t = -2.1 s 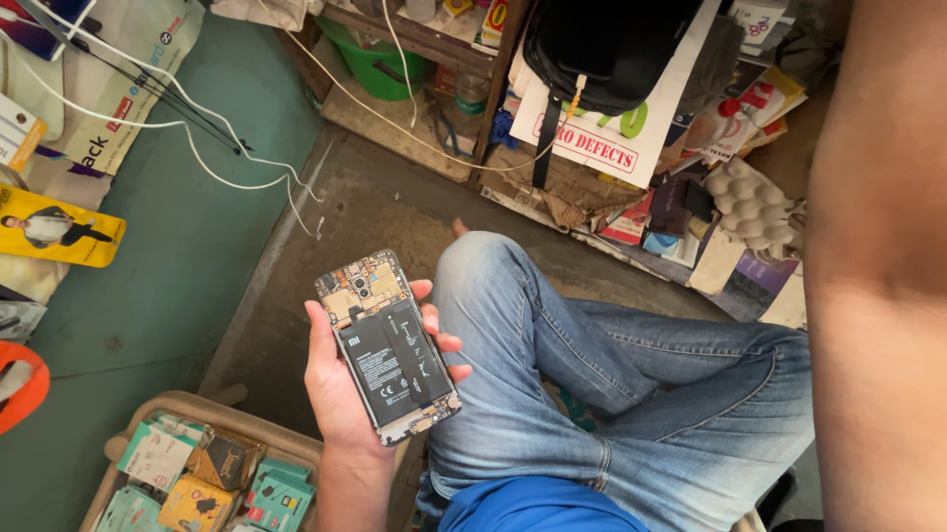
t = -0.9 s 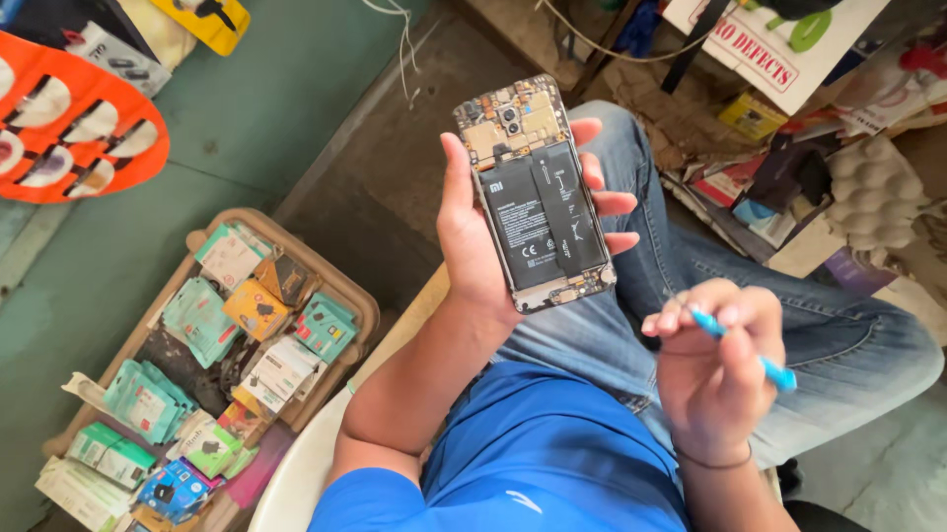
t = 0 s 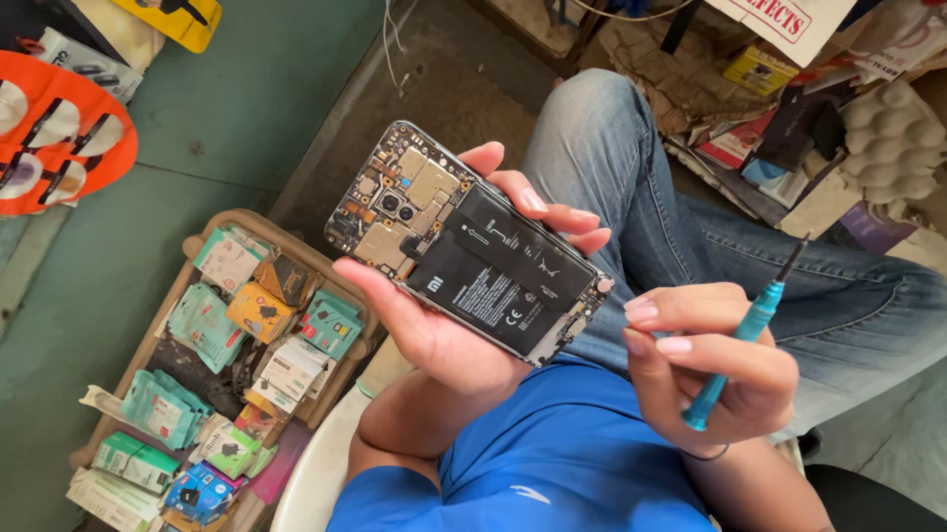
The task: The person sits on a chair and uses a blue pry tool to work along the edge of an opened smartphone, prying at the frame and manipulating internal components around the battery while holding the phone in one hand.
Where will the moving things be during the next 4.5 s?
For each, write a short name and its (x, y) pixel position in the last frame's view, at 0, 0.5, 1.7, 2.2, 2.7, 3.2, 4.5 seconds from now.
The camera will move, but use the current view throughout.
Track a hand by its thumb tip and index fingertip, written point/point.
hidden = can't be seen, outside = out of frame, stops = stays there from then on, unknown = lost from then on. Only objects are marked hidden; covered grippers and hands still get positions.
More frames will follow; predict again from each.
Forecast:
opened smartphone with exposed battery: (468, 245) (462, 281) (470, 389) (477, 388) (468, 379) (459, 409) (480, 275)
blue screwdriver-like pry tool: (744, 335) (734, 324) (733, 347) (733, 332) (727, 361) (734, 371) (774, 323)
left hand: (326, 266)/(491, 176) (303, 344)/(485, 214) (369, 493)/(484, 291) (378, 501)/(490, 294) (366, 483)/(484, 284) (368, 496)/(472, 330) (324, 326)/(505, 217)
right hand: (629, 320)/(688, 327) (611, 318)/(689, 319) (598, 340)/(668, 345) (603, 332)/(686, 328) (592, 335)/(672, 343) (600, 361)/(671, 364) (679, 341)/(723, 319)

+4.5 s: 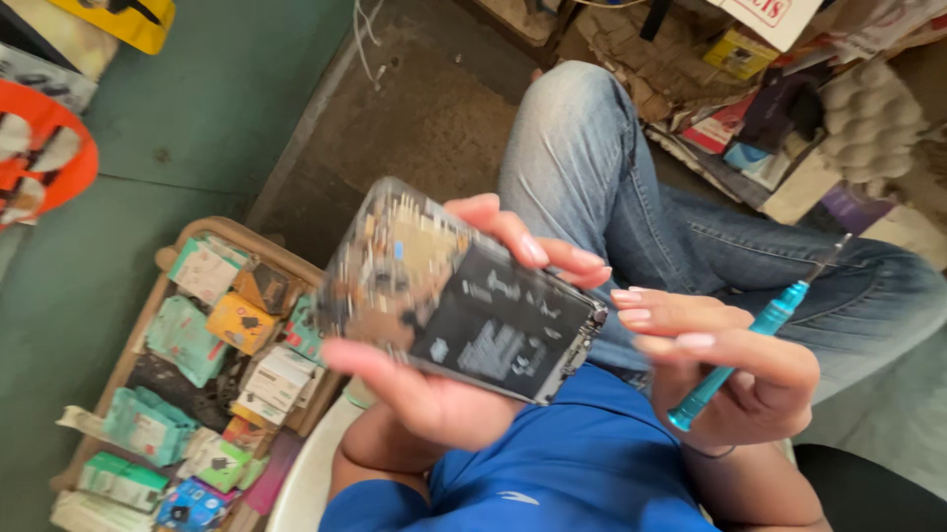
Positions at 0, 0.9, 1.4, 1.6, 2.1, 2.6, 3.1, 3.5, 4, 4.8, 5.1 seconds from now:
opened smartphone with exposed battery: (463, 299) (520, 262) (525, 278) (522, 284) (521, 300) (521, 305) stops
blue screwdriver-like pry tool: (761, 332) (789, 337) (803, 371) (812, 367) (833, 374) (831, 387) (836, 392) (844, 412) (841, 427) (831, 461) (828, 461)
left hand: (302, 364)/(487, 236) (392, 213)/(541, 178) (392, 234)/(544, 195) (390, 251)/(540, 208) (390, 286)/(537, 218) (391, 294)/(538, 221) (384, 302)/(538, 220) (384, 311)/(539, 226) (381, 317)/(541, 228) (381, 325)/(550, 229) (383, 317)/(553, 228)
right hand: (668, 351)/(711, 329) (707, 348)/(732, 328) (633, 340)/(703, 351) (640, 345)/(714, 350) (647, 349)/(747, 357) (659, 350)/(765, 375) (663, 340)/(771, 380) (664, 362)/(757, 398) (663, 365)/(746, 407) (687, 391)/(725, 412) (697, 396)/(730, 413)

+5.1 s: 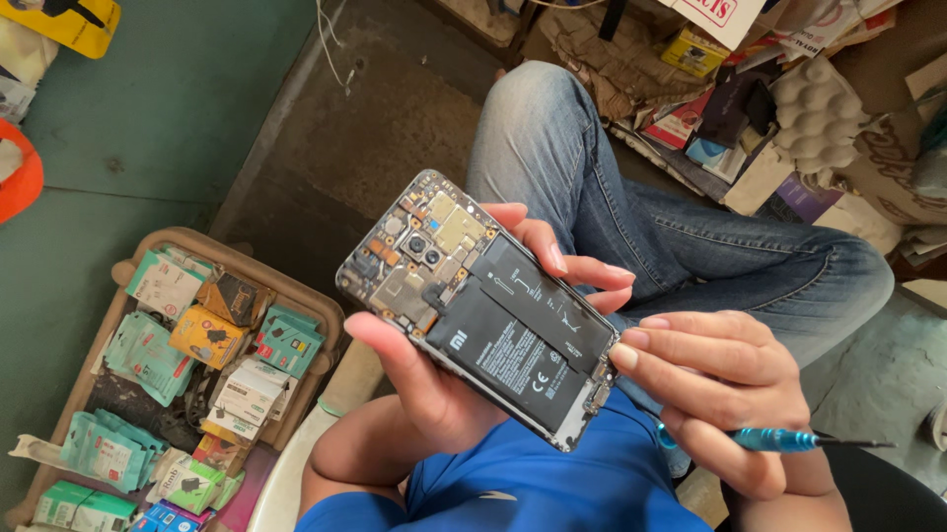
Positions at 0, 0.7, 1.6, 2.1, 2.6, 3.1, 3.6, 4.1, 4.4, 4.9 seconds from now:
opened smartphone with exposed battery: (478, 310) (492, 293) (504, 306) (492, 281) (458, 283) (538, 323) (564, 362) (574, 348) stops
blue screwdriver-like pry tool: (769, 439) (796, 375) (797, 386) (767, 319) (627, 286) (719, 259) (736, 261) (761, 264) stops
left hand: (339, 327)/(508, 229) (356, 260)/(515, 213) (372, 274)/(526, 226) (345, 264)/(514, 195) (326, 331)/(465, 217) (395, 251)/(505, 220) (599, 340)/(600, 327) (627, 321)/(610, 308) (630, 317)/(609, 304) (633, 314)/(607, 299)
right hand: (652, 384)/(681, 399) (637, 373)/(720, 376) (654, 368)/(740, 377) (633, 356)/(719, 320) (581, 327)/(623, 295) (634, 299)/(699, 269) (659, 312)/(723, 281) (666, 315)/(739, 297) stops

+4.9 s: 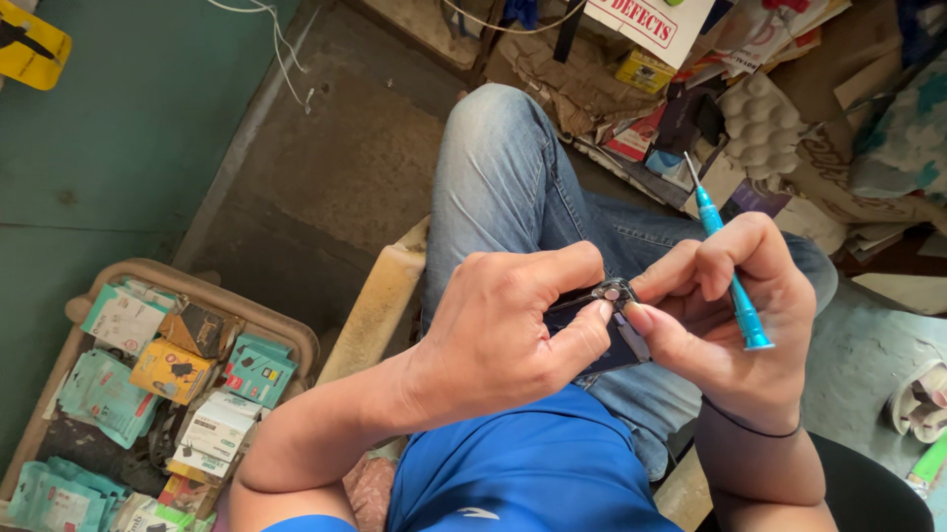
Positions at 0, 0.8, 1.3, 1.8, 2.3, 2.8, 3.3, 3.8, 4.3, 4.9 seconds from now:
opened smartphone with exposed battery: (552, 346) (561, 338) (562, 337) (563, 337) (565, 337) (572, 343) (574, 342) (567, 338) (566, 337) (571, 347)
blue screwdriver-like pry tool: (722, 254) (717, 247) (718, 243) (723, 239) (722, 236) (738, 245) (742, 247) (736, 242) (809, 234) (832, 369)
left hand: (605, 311)/(579, 299) (609, 311)/(585, 301) (609, 309)/(582, 298) (609, 309)/(584, 301) (607, 316)/(589, 296) (615, 322)/(594, 304) (615, 321)/(592, 311) (611, 316)/(590, 307) (596, 285)/(582, 287) (603, 287)/(594, 300)
right hand: (642, 310)/(708, 287) (643, 303)/(705, 281) (647, 299)/(704, 280) (638, 308)/(705, 276) (641, 310)/(708, 276) (646, 320)/(722, 290) (647, 321)/(724, 291) (646, 316)/(720, 283) (825, 264)/(764, 241) (762, 361)/(757, 317)

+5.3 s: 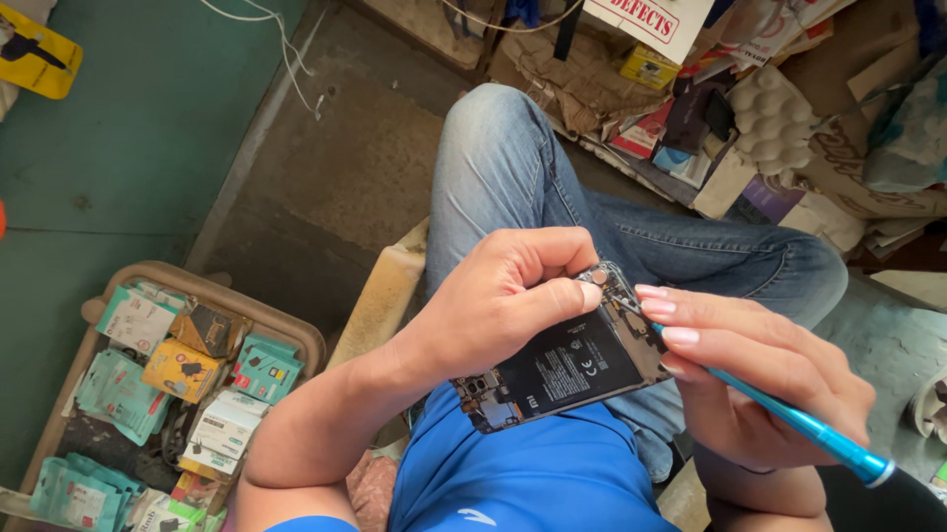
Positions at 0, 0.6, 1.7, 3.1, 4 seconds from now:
blue screwdriver-like pry tool: (755, 393) (735, 402) (686, 421) (723, 390) (719, 393)
left hand: (591, 294)/(580, 305) (596, 300)/(582, 307) (598, 299)/(580, 299) (607, 297)/(584, 290) (608, 301)/(581, 294)
right hand: (671, 331)/(689, 319) (654, 338)/(673, 322) (631, 354)/(653, 339) (668, 327)/(694, 327) (663, 328)/(689, 330)

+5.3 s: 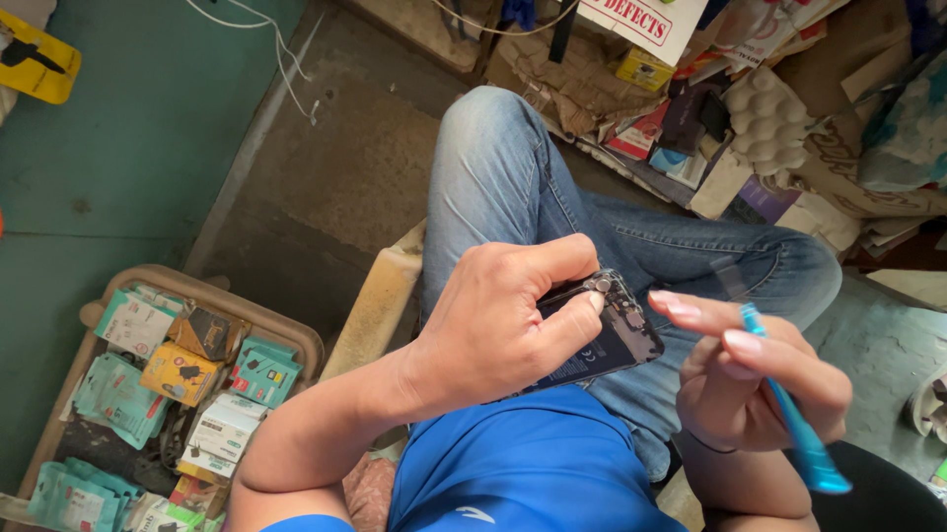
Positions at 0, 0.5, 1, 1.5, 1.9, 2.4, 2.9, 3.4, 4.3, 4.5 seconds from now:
opened smartphone with exposed battery: (559, 341) (556, 335) (555, 333) (553, 334) (554, 337) (563, 346) (558, 355) (561, 372) stops
blue screwdriver-like pry tool: (777, 384) (717, 285) (710, 277) (700, 273) (702, 275) (711, 285) (715, 287) (796, 320) (761, 445) (755, 438)
left hand: (596, 300)/(575, 295) (601, 303)/(575, 294) (599, 306)/(575, 298) (595, 304)/(573, 298) (599, 313)/(577, 302) (605, 333)/(586, 315) (594, 325)/(577, 315) (600, 314)/(584, 328) (601, 320)/(582, 335) (600, 320)/(576, 331)
right hand: (729, 337)/(753, 321) (637, 312)/(681, 276) (626, 306)/(676, 270) (619, 309)/(670, 260) (619, 311)/(671, 268) (627, 325)/(684, 282) (658, 322)/(692, 279) (887, 351)/(751, 304) (669, 387)/(695, 365) (661, 376)/(684, 354)

